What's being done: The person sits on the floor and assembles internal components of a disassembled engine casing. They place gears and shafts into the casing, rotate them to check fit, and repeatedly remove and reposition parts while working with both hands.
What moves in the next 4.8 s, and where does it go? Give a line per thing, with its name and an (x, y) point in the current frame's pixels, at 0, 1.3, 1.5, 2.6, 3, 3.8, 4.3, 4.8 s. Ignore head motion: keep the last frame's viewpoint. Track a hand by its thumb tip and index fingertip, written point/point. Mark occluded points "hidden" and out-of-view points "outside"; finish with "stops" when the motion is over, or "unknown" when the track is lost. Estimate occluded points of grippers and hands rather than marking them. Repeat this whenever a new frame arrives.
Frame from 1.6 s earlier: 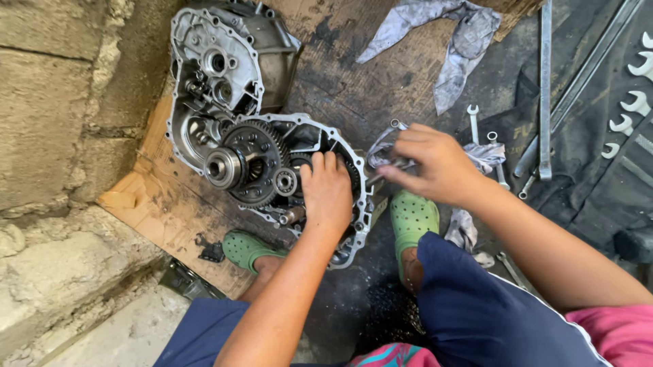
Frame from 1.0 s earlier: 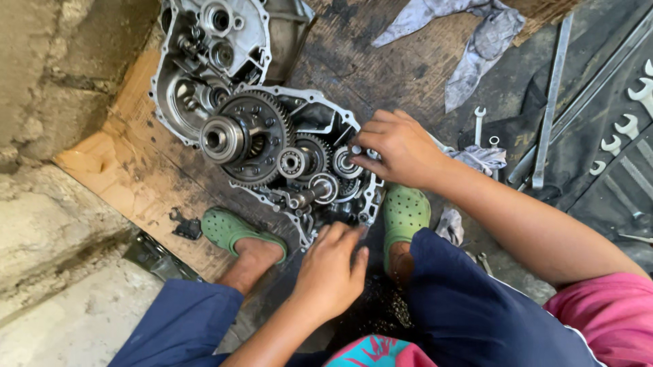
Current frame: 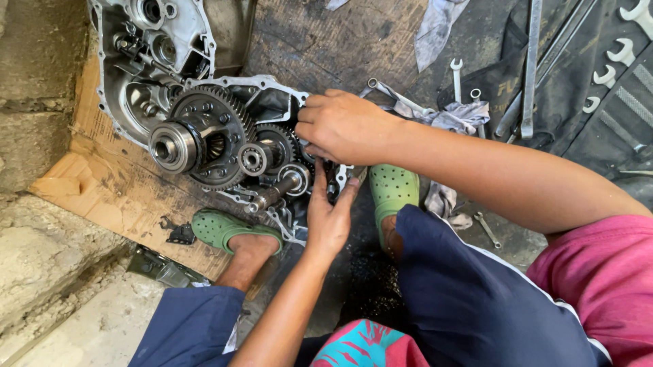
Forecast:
steel socket tool: hidden (331, 117) hidden hidden hidden (319, 152) hidden hidden
left hand: (357, 182)/(321, 155) (361, 203)/(327, 159) (371, 208)/(334, 164) (360, 227)/(338, 194) stops
right hand: (311, 156)/(313, 137) (324, 134)/(319, 121) (336, 158)/(337, 149) (334, 165)/(339, 158) (333, 162)/(336, 155) (331, 158)/(332, 146) (336, 166)/(338, 152) (334, 177)/(333, 156)

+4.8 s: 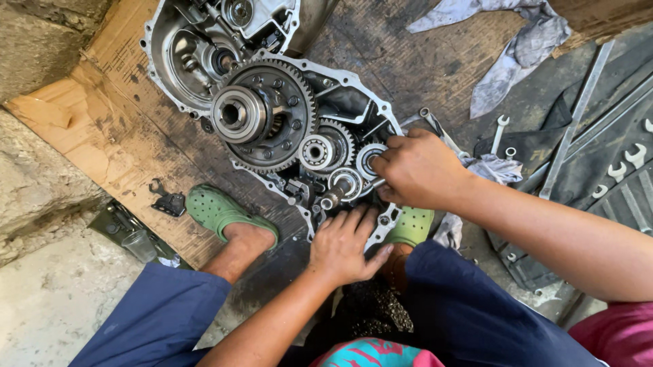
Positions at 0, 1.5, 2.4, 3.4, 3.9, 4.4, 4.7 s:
small steel idler gear: (371, 161) (403, 138) (363, 220) outside outside outside outside
short steel shaft: hidden hidden hidden (368, 106) outside outside outside
steel socket tool: hidden (452, 114) (405, 158) hidden hidden hidden hidden
left hand: (389, 247)/(371, 208) (389, 243)/(371, 204) (292, 216)/(346, 196) outside outside outside outside
right hand: (384, 192)/(390, 171) (418, 147)/(419, 131) (373, 221)/(378, 189) (372, 65)/(391, 75) outside outside outside

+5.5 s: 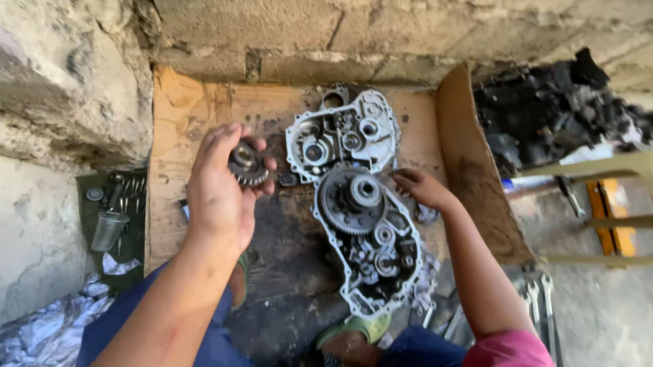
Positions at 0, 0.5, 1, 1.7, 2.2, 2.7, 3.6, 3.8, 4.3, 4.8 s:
small steel idler gear: (247, 162) (340, 182) (370, 189) (355, 202) (369, 210) (372, 213) (364, 216) (362, 215) (363, 216) (366, 221)
left hand: (233, 132)/(244, 133) (321, 140)/(348, 155) (336, 146)/(390, 165) (319, 160)/(374, 175) (337, 173)/(387, 188) (342, 173)/(391, 190) (337, 178)/(384, 193) (333, 172)/(382, 190) (335, 175)/(385, 191) (340, 182)/(387, 198)
right hand: (395, 175)/(392, 173) (389, 215)/(387, 226) (395, 218)/(392, 238) (417, 219)/(402, 242) (420, 235)/(406, 252) (409, 237)/(399, 247) (406, 237)/(407, 260) (410, 236)/(403, 252) (406, 237)/(406, 260) (400, 238)/(402, 260)

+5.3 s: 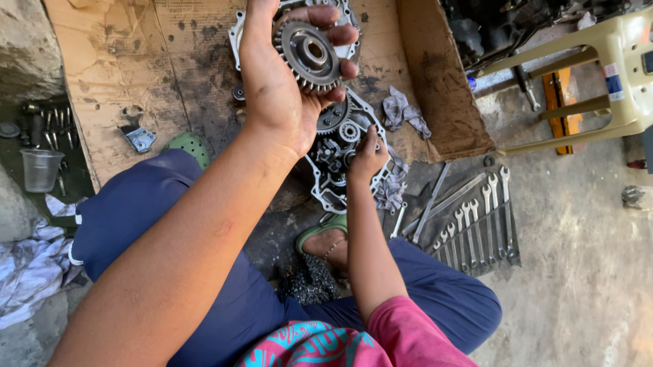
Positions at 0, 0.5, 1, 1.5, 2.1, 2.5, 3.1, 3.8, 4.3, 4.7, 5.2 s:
small steel idler gear: (310, 56) (295, 46) (301, 48) (298, 50) (298, 52) (300, 57) (302, 60) (305, 54) (290, 44) (290, 42) (273, 35)
left hand: outside/(329, 19) outside/(316, 9) outside/(324, 9) outside/(320, 13) outside/(319, 16) outside/(327, 20) outside/(323, 24) outside/(328, 17) outside/(314, 4) outside/(314, 1) outside
right hand: (372, 131)/(362, 148) (374, 135)/(365, 146) (361, 130)/(369, 151) (379, 128)/(373, 151) (369, 133)/(362, 146) (360, 124)/(369, 151) (353, 128)/(354, 151) (358, 124)/(352, 138) (362, 128)/(356, 134) (353, 133)/(348, 144) (357, 129)/(352, 138)

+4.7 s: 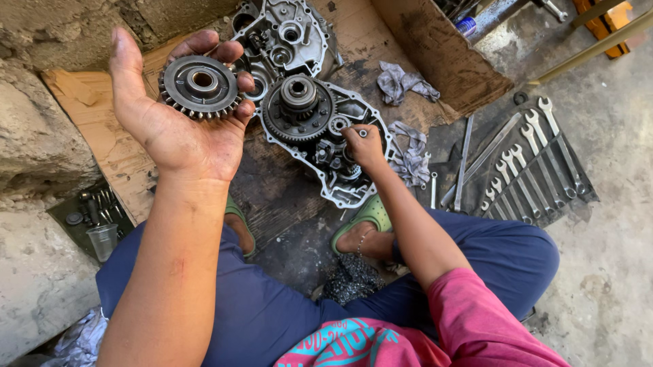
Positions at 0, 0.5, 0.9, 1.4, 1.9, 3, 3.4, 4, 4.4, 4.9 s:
small steel idler gear: (201, 86) (187, 85) (124, 52) (99, 139) (143, 145) (141, 145) (141, 145) (141, 145) (146, 146) (143, 132)
dark metal shift fork bracket: (162, 193) (162, 193) (162, 193) (162, 193) (162, 193) (156, 195) (107, 108) (118, 107) (112, 101) (112, 101)
steel socket tool: (363, 134) (361, 134) (361, 132) (373, 138) (397, 160) hidden hidden hidden hidden (401, 163)
left hand: (106, 41)/(208, 42) (92, 42)/(192, 42) outside (117, 131)/(103, 131) (155, 153)/(136, 132) (156, 197)/(149, 201) (109, 114)/(106, 117) (124, 112)/(112, 115) (162, 148)/(134, 139) (162, 134)/(132, 127)
right hand: (341, 128)/(340, 139) (341, 123)/(341, 132) (340, 122)/(345, 139) (353, 134)/(351, 144) (373, 163)/(370, 163) (372, 159)/(368, 163) (376, 159)/(371, 162) stops

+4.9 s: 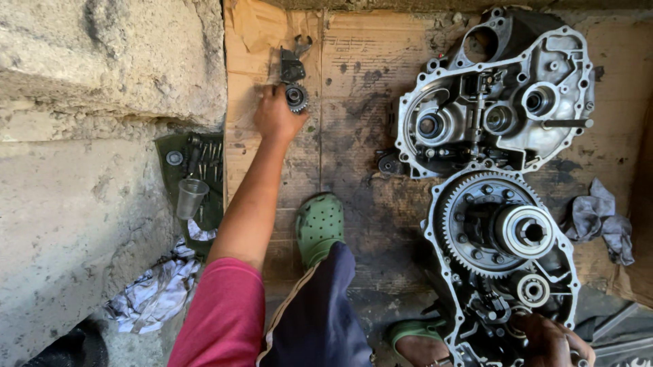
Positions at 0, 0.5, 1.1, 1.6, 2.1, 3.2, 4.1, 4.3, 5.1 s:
small steel idler gear: (295, 98) (323, 90) (330, 46) stops
dark metal shift fork bracket: (293, 66) (293, 66) (296, 55) (301, 55) hidden (306, 48) stops
steel ball bearing: (533, 291) (533, 291) (533, 291) (533, 291) (533, 291) hidden (563, 207) (463, 107) (298, 96)
steel socket tool: (573, 356) hidden hidden hidden (546, 336) hidden hidden hidden hidden
left hand: (311, 110)/(286, 84) (332, 102)/(317, 70) (305, 58)/(280, 38) (297, 50)/(291, 47) (375, 67)/(363, 32) (506, 252)/(560, 228) (528, 223)/(541, 179) (435, 142)/(445, 77) (310, 103)/(292, 80)
right hand: (537, 320)/(533, 315) (538, 319)/(534, 312) (534, 314)/(532, 307) (530, 318)/(530, 309) (524, 306)/(512, 312) (634, 331)/(622, 314) (559, 301)/(579, 293) (555, 298)/(581, 290) (547, 298)/(574, 296)

